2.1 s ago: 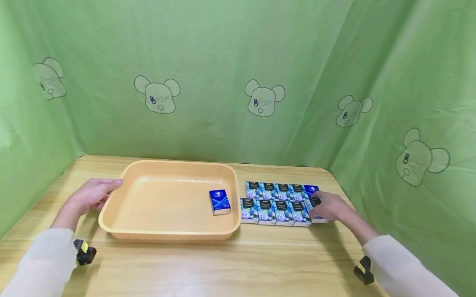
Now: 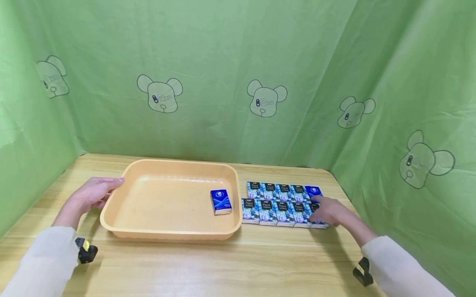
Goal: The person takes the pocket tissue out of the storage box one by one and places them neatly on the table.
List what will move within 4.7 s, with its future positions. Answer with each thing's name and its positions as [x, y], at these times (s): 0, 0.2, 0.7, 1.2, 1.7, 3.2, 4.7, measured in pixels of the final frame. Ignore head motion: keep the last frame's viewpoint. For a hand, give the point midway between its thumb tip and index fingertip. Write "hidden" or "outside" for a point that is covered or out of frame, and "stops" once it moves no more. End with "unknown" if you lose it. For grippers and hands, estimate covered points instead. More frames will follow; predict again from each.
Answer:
right hand: [323, 207] [320, 201] [301, 188] [272, 178] [246, 175] [227, 196] [227, 202]

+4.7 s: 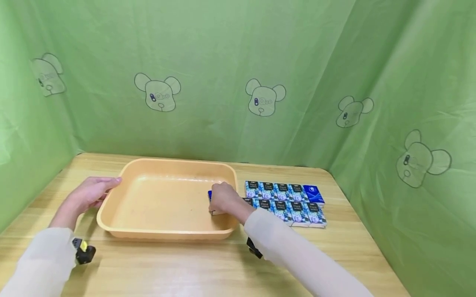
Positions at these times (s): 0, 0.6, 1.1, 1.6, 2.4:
dark blue tissue pack: [215, 202] [215, 201] [213, 202] [216, 192] [245, 179]
right hand: [225, 201] [226, 200] [223, 197] [225, 187] [253, 173]

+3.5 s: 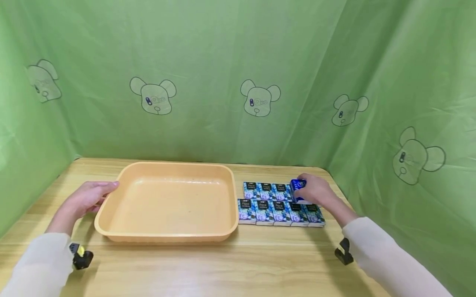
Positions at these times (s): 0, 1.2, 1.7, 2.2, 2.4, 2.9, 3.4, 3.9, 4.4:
dark blue tissue pack: [300, 191] [331, 212] stops
right hand: [307, 185] [336, 205] [334, 206] [335, 205] [333, 204] [332, 206] [332, 206] [332, 203] [313, 193]

